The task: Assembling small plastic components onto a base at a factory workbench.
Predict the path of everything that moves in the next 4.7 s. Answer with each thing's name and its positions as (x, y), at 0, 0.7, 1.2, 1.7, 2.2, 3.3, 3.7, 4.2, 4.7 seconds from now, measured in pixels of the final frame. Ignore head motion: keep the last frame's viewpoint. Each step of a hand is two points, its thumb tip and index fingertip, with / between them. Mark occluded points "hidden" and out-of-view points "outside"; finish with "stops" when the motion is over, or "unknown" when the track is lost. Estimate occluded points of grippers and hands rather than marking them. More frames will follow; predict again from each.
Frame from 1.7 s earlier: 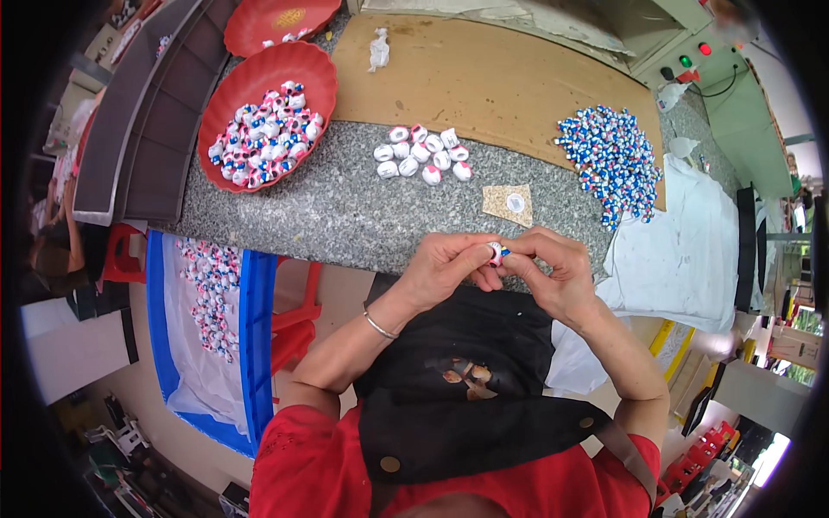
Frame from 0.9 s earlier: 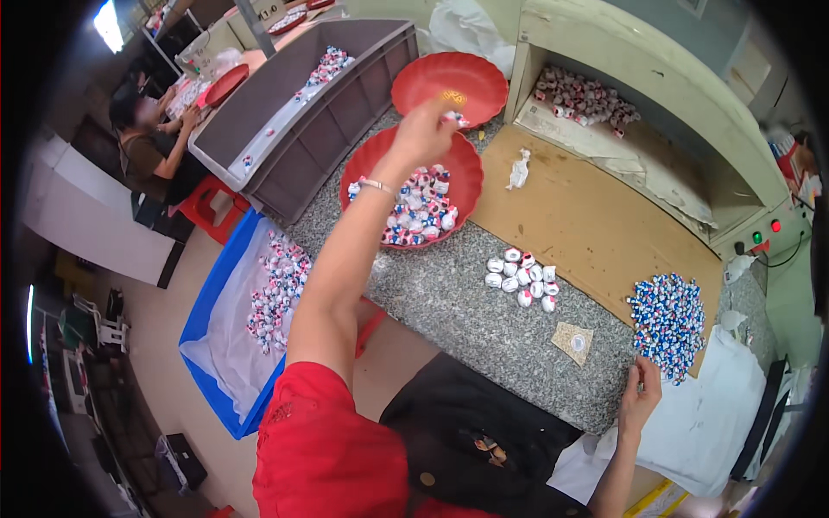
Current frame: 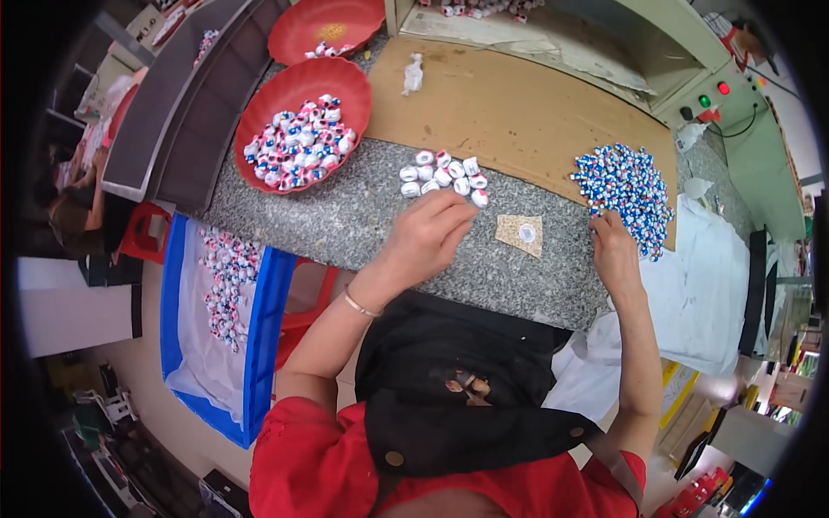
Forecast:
white and pink plastic base: (479, 198) (473, 244) (473, 253) (472, 256) (481, 255) (500, 268) hidden hidden hidden
white and pink plastic base: (478, 181) (478, 181) (478, 181) (478, 181) (478, 181) (478, 181) (478, 181) (481, 206) (483, 232)
small blue plastic component: hidden (566, 261) (570, 260) (546, 247) hidden (511, 268) hidden hidden hidden
small blue plastic component: hidden hidden hidden hidden hidden hidden (585, 217) (577, 245) (561, 262)
left hand: (463, 224)/(470, 211) (472, 253)/(480, 235) (475, 270)/(482, 242) (472, 268)/(481, 246) (479, 269)/(487, 239) (491, 260)/(511, 252) (318, 146)/(312, 123) (475, 183)/(489, 176) (485, 248)/(492, 221)
right hand: (598, 235)/(596, 227) (567, 265)/(569, 257) (574, 266)/(573, 256) (553, 251)/(551, 242) (540, 238)/(537, 232) (520, 271)/(517, 260) (581, 221)/(589, 210) (579, 253)/(577, 239) (564, 266)/(563, 257)

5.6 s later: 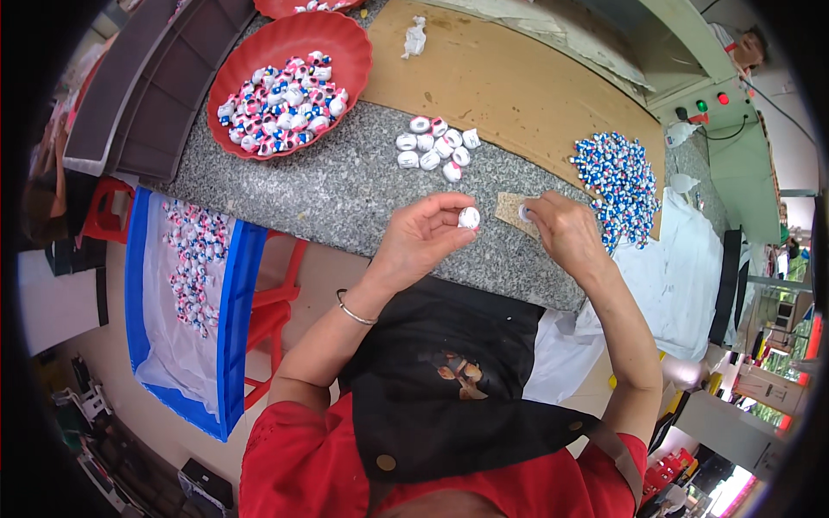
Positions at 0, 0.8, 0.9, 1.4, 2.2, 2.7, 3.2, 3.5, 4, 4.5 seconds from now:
white and pink plastic base: (469, 218) (516, 257) (519, 255) (475, 220) hidden hidden hidden hidden hidden hidden
white and pink plastic base: (452, 171) (452, 171) (452, 171) (452, 171) (469, 178) (481, 183) (468, 236) (475, 234) (506, 226) (515, 255)
small blue plastic component: (528, 214) (524, 256) (526, 254) (477, 221) hidden hidden hidden hidden hidden hidden
small blue plastic component: hidden hidden hidden hidden hidden (564, 234) (534, 214) (525, 214) (539, 221) (522, 256)
left hand: (467, 236)/(472, 203) (509, 257)/(526, 245) (512, 254)/(527, 250) (465, 225)/(480, 209) (439, 178)/(454, 166) (475, 194)/(482, 186) (463, 249)/(474, 221) (470, 248)/(480, 220) (501, 243)/(509, 215) (509, 255)/(525, 245)
right hand: (534, 216)/(530, 208) (526, 262)/(523, 249) (526, 263)/(523, 251) (570, 246)/(570, 234) (606, 239)/(605, 233) (564, 241)/(564, 232) (542, 221)/(540, 212) (531, 219)/(531, 212) (543, 226)/(539, 218) (528, 259)/(526, 247)

